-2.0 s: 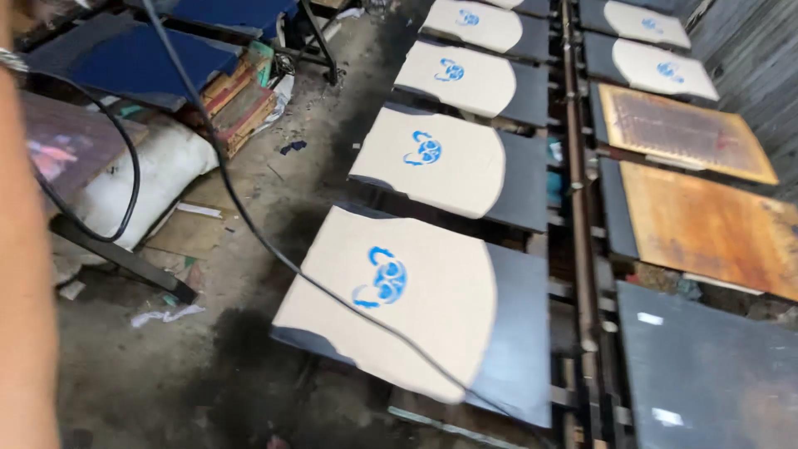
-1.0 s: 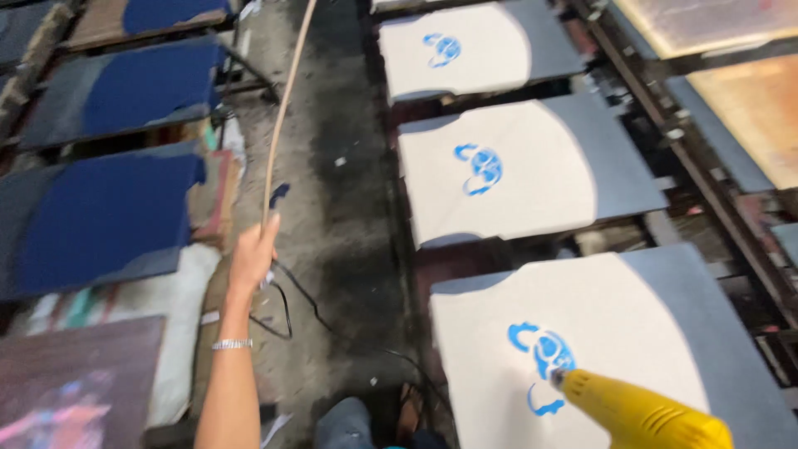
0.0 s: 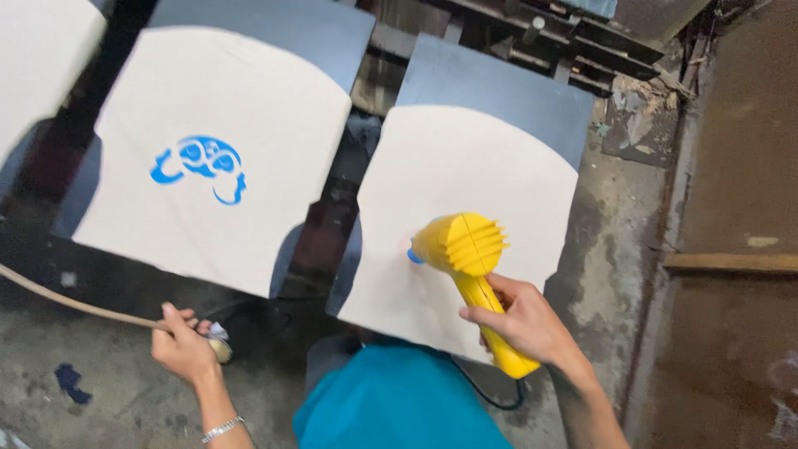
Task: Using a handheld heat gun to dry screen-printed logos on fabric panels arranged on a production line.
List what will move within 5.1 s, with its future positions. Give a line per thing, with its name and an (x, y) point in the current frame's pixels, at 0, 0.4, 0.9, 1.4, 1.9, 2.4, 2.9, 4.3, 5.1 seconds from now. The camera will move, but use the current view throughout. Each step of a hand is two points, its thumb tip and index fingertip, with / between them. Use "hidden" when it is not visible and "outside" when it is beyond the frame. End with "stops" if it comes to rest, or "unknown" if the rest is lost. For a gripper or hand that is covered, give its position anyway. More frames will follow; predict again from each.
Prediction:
yellow heat gun: (466, 257) (459, 242) (453, 258) (458, 251) (460, 266) (479, 285) (475, 226) (487, 215) (509, 242)
beige extension cord: (81, 306) (47, 314) (39, 298) outside (43, 274) (78, 226) outside (79, 232) (88, 236)
left hand: (168, 313)/(195, 322) (111, 317)/(113, 317) (89, 301)/(120, 311) (101, 313)/(133, 328) (121, 285)/(141, 305) (191, 254)/(198, 287) (216, 247)/(224, 265) (185, 256)/(189, 261) (182, 254)/(181, 252)
right hand: (467, 314)/(476, 310) (447, 301)/(451, 295) (439, 309)/(448, 311) (447, 304)/(459, 307) (452, 322)/(462, 321) (464, 333)/(476, 327) (439, 232)/(445, 221) (471, 268)/(479, 265) (492, 290)/(496, 287)

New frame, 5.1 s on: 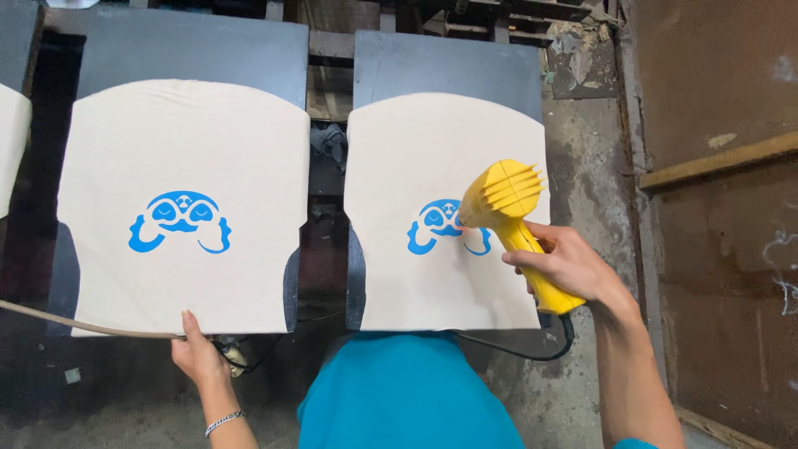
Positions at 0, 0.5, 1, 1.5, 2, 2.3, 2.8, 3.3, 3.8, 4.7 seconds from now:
yellow heat gun: (505, 207) (512, 202) (506, 229) (525, 238) (534, 220) (533, 218) (528, 256) (468, 225) (455, 212) (221, 238)
beige extension cord: (87, 327) (92, 335) (89, 332) (99, 334) (103, 338) (106, 334) (107, 333) (84, 328) (63, 382) outside
left hand: (188, 315)/(185, 313) (187, 316)/(184, 314) (188, 316)/(184, 312) (189, 317)/(184, 313) (188, 316)/(184, 311) (185, 315)/(181, 311) (185, 316)/(180, 311) (185, 310)/(184, 315) (152, 378)/(153, 368) outside
right hand: (503, 256)/(505, 253) (515, 252)/(512, 249) (505, 279)/(504, 270) (528, 289)/(527, 287) (529, 274)/(528, 267) (528, 273)/(525, 262) (527, 305)/(535, 306) (474, 276)/(474, 260) (465, 260)/(467, 253) (222, 297)/(236, 286)

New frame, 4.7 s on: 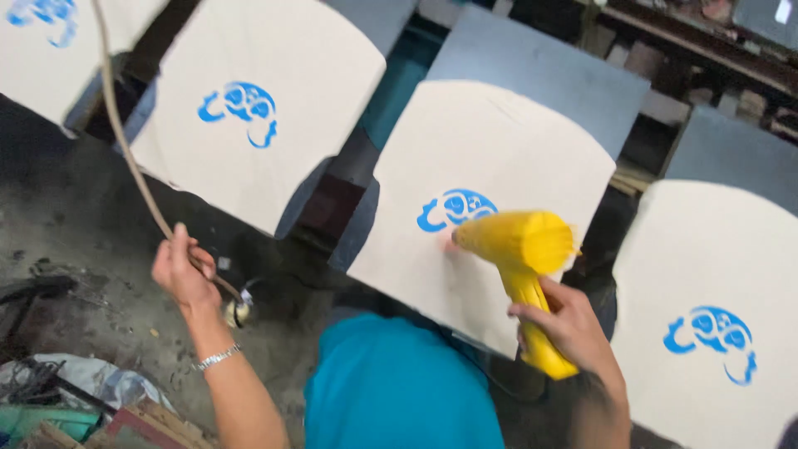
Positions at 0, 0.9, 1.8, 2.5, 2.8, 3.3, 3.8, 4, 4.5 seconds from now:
yellow heat gun: (524, 256) (476, 239) (446, 219) (447, 220) (479, 245) (471, 240) (496, 202) (480, 208) (494, 192)
beige extension cord: (123, 143) (84, 76) (149, 67) (158, 75) (154, 79) (157, 89) (154, 87) (157, 89) (146, 87)
left hand: (182, 230)/(197, 246) (193, 159)/(194, 156) (216, 164)/(216, 170) (220, 172)/(216, 172) (219, 172)/(215, 173) stops
right hand: (512, 312)/(511, 302) (459, 292)/(464, 287) (421, 259)/(447, 244) (423, 262)/(446, 249) (451, 290)/(471, 283) (446, 286)/(461, 283) (459, 243)/(478, 237) (453, 249)/(471, 241) (465, 232)/(486, 225)

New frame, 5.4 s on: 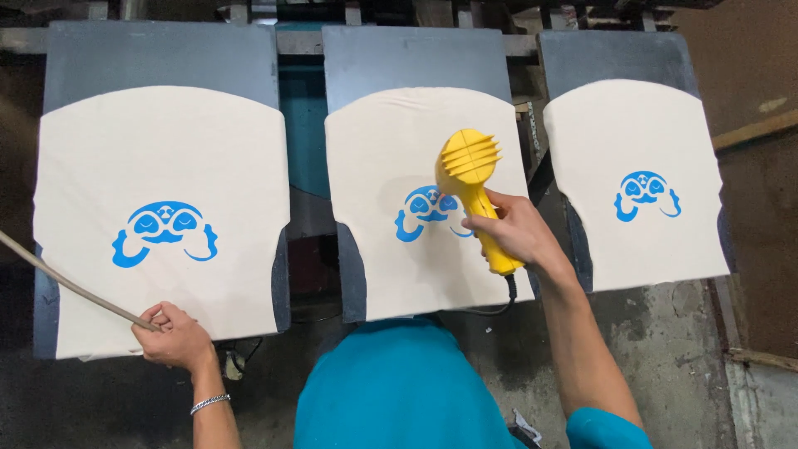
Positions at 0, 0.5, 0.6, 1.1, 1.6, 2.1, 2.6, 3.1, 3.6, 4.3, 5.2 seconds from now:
yellow heat gun: (469, 175) (493, 202) (485, 193) (486, 218) (508, 229) (511, 207) (513, 242) (534, 237) (252, 247) (118, 274) (78, 240)
beige extension cord: (72, 287) (79, 289) (77, 291) (72, 292) (79, 295) (90, 307) (83, 312) (43, 298) outside outside outside
left hand: (159, 310)/(161, 314) (159, 310)/(162, 314) (160, 311)/(163, 316) (159, 312)/(161, 315) (159, 311)/(161, 316) (157, 315)/(157, 318) (153, 317)/(152, 318) (158, 318)/(144, 318) outside outside outside
right hand: (468, 225)/(469, 216) (490, 243)/(489, 240) (482, 236)/(483, 232) (484, 262)/(483, 253) (507, 273)/(502, 261) (507, 257)/(502, 243) (517, 287)/(516, 284) (519, 289)/(522, 283) (254, 308)/(261, 300) (102, 329)/(131, 321) (47, 303)/(101, 285)

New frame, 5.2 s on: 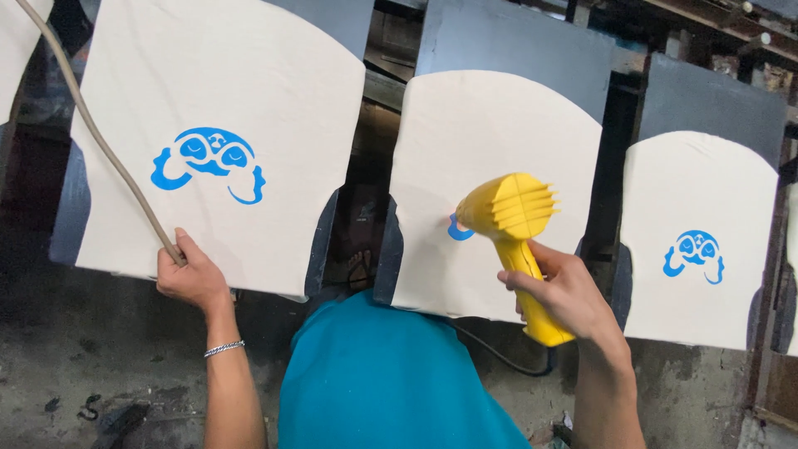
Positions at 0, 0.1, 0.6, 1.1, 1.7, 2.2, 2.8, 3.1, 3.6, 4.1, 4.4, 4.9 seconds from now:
yellow heat gun: (511, 222) (510, 235) (535, 238) (511, 256) (542, 214) (531, 206) (550, 206) (563, 199) (550, 207) (578, 198) (568, 215) (564, 243)
beige extension cord: (97, 137) (101, 133) (102, 167) (101, 145) (88, 148) (86, 138) (80, 131) (79, 136) (80, 127) (85, 135) (83, 131) (96, 154)
left hand: (175, 232)/(190, 254) (175, 232)/(190, 253) (169, 235)/(184, 261) (171, 235)/(186, 264) (168, 234)/(182, 254) (169, 231)/(183, 251) (167, 230)/(180, 249) (166, 230)/(180, 251) (168, 229)/(180, 246) (168, 229)/(179, 247) (166, 232)/(179, 253) (163, 228)/(176, 246)
right hand: (498, 276)/(502, 262) (501, 286)/(504, 272) (523, 296)/(523, 289) (511, 306)/(511, 301) (522, 259)/(527, 246) (523, 254)/(516, 243) (537, 245)/(530, 234) (543, 244)/(538, 232) (541, 252)/(533, 240) (554, 244)/(551, 233) (550, 264)/(544, 248) (548, 290)/(540, 279)

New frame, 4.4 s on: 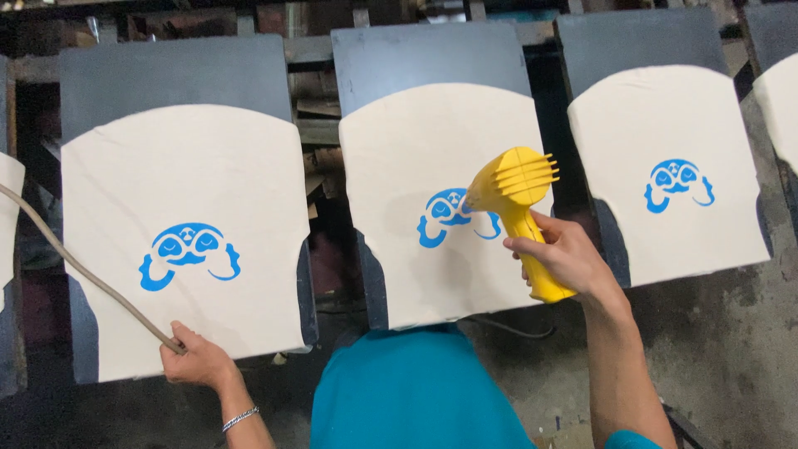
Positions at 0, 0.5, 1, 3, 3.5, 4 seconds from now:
yellow heat gun: (514, 196) (519, 223) (538, 222) hidden hidden (239, 234)
beige extension cord: (77, 266) (94, 281) (111, 293) outside outside outside
left hand: (173, 329)/(191, 344) (170, 326)/(187, 339) (174, 323)/(188, 337) (26, 377)/(47, 373) outside outside
right hand: (510, 247)/(506, 233) (516, 272)/(511, 264) (537, 266)/(532, 249) unknown

